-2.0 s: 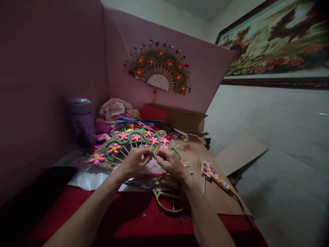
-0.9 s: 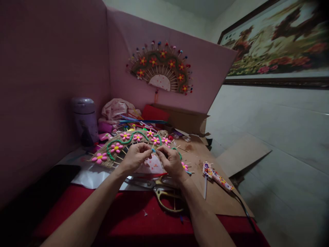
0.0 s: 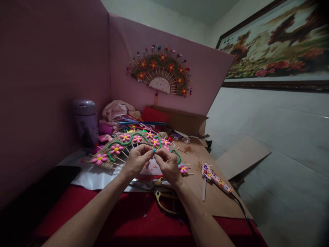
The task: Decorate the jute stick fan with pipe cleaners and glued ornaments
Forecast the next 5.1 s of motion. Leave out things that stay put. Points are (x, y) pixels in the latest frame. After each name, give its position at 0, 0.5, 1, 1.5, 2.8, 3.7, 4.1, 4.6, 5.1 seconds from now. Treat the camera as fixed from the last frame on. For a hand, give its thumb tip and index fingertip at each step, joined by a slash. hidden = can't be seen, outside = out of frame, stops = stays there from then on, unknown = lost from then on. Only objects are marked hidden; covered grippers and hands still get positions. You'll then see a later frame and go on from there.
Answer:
left hand: (155, 150)/(153, 153) (156, 153)/(157, 153) (157, 157)/(156, 159) (157, 157)/(155, 157) (155, 150)/(155, 150) (157, 155)/(156, 157) stops

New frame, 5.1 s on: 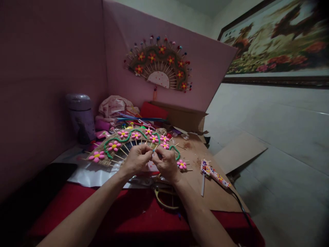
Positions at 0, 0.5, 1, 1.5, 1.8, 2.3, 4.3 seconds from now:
small blue pipe cleaner coil: (153, 152) (152, 147) (140, 140) (142, 142) (140, 140) (138, 140) (148, 145)
long blue pipe cleaner: hidden hidden (158, 141) (158, 141) (158, 142) (155, 142) (161, 153)
left hand: (155, 153)/(154, 155) (153, 146)/(152, 149) (142, 140)/(140, 143) (144, 142)/(142, 142) (143, 141)/(141, 142) (140, 140)/(139, 141) (149, 146)/(147, 146)
right hand: (155, 153)/(155, 159) (156, 150)/(153, 152) (190, 134)/(178, 134) (161, 146)/(159, 147) (169, 178)/(166, 177) (172, 193)/(164, 177) unknown

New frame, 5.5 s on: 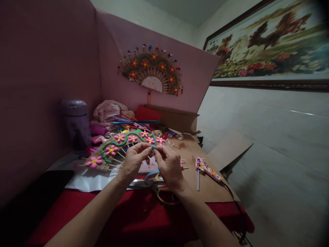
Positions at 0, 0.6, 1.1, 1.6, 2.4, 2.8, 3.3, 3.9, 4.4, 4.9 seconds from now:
small blue pipe cleaner coil: (153, 147) (153, 148) (153, 150) (154, 149) (153, 151) (154, 153) stops
floral-patterned hot glue gun: (206, 168) (206, 168) (206, 168) (204, 165) (207, 155) (181, 164) (174, 162) stops
left hand: (153, 148)/(153, 150) (154, 149)/(153, 151) (155, 151)/(155, 151) (156, 150)/(155, 153) (154, 152)/(155, 149) (156, 154)/(157, 151) stops
right hand: (156, 150)/(152, 151) (155, 150)/(154, 154) (154, 151)/(156, 157) (207, 167)/(203, 162) (203, 165)/(203, 166) (176, 170)/(176, 187) (170, 168)/(166, 183) (170, 168)/(167, 182) (170, 168)/(166, 181) (170, 168)/(170, 186)

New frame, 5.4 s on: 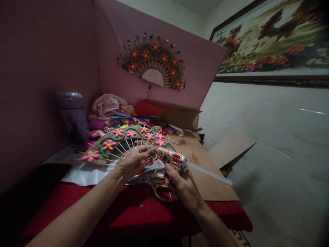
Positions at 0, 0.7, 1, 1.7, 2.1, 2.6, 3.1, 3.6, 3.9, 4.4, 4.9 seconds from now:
floral-patterned hot glue gun: (173, 160) (173, 159) (173, 159) (173, 160) (173, 160) (174, 160) (173, 160) (175, 160) (175, 159) (202, 152) (196, 160)
right hand: (168, 165)/(166, 182) (168, 164)/(168, 183) (168, 165)/(167, 181) (167, 167)/(168, 180) (168, 166)/(165, 176) (167, 166)/(166, 178) (167, 166)/(164, 177) (168, 166)/(167, 180) (168, 164)/(165, 179) (199, 156)/(197, 155) (198, 163)/(194, 155)

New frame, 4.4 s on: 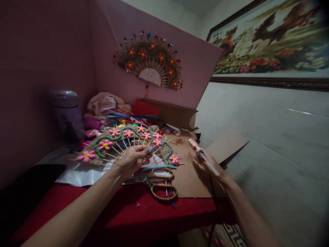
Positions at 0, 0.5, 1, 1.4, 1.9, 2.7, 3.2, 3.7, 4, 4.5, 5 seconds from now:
small blue pipe cleaner coil: (150, 150) (149, 149) (148, 148) (137, 121) hidden hidden hidden (148, 122) stops
floral-patterned hot glue gun: (198, 151) (192, 159) (194, 162) stops
left hand: (151, 151)/(152, 151) (150, 150)/(151, 150) (149, 149)/(149, 149) (139, 123)/(138, 124) (149, 118)/(147, 119) (149, 122)/(148, 122) (149, 123)/(148, 122) stops
right hand: (195, 155)/(193, 154) (195, 162)/(190, 154) (172, 154)/(168, 154) (153, 147)/(149, 148) (145, 142)/(146, 145) stops

